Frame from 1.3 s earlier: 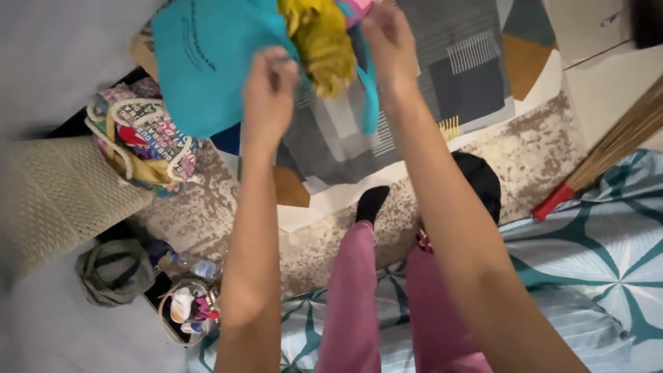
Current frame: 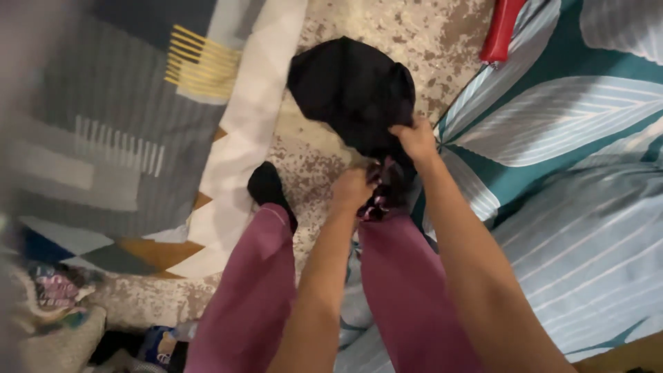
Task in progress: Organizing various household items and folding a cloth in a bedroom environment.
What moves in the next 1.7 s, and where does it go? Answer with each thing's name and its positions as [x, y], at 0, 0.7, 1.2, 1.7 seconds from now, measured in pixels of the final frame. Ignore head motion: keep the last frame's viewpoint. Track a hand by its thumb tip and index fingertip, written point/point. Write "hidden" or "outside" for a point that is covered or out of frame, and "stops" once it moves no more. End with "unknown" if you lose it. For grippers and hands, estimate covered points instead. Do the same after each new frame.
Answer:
black cloth: [354, 93] outside outside outside
dark cloth with pink pattern: [383, 190] outside hidden hidden
left hand: [379, 182]/[370, 172] outside outside outside
right hand: [392, 130]/[401, 115] outside unknown

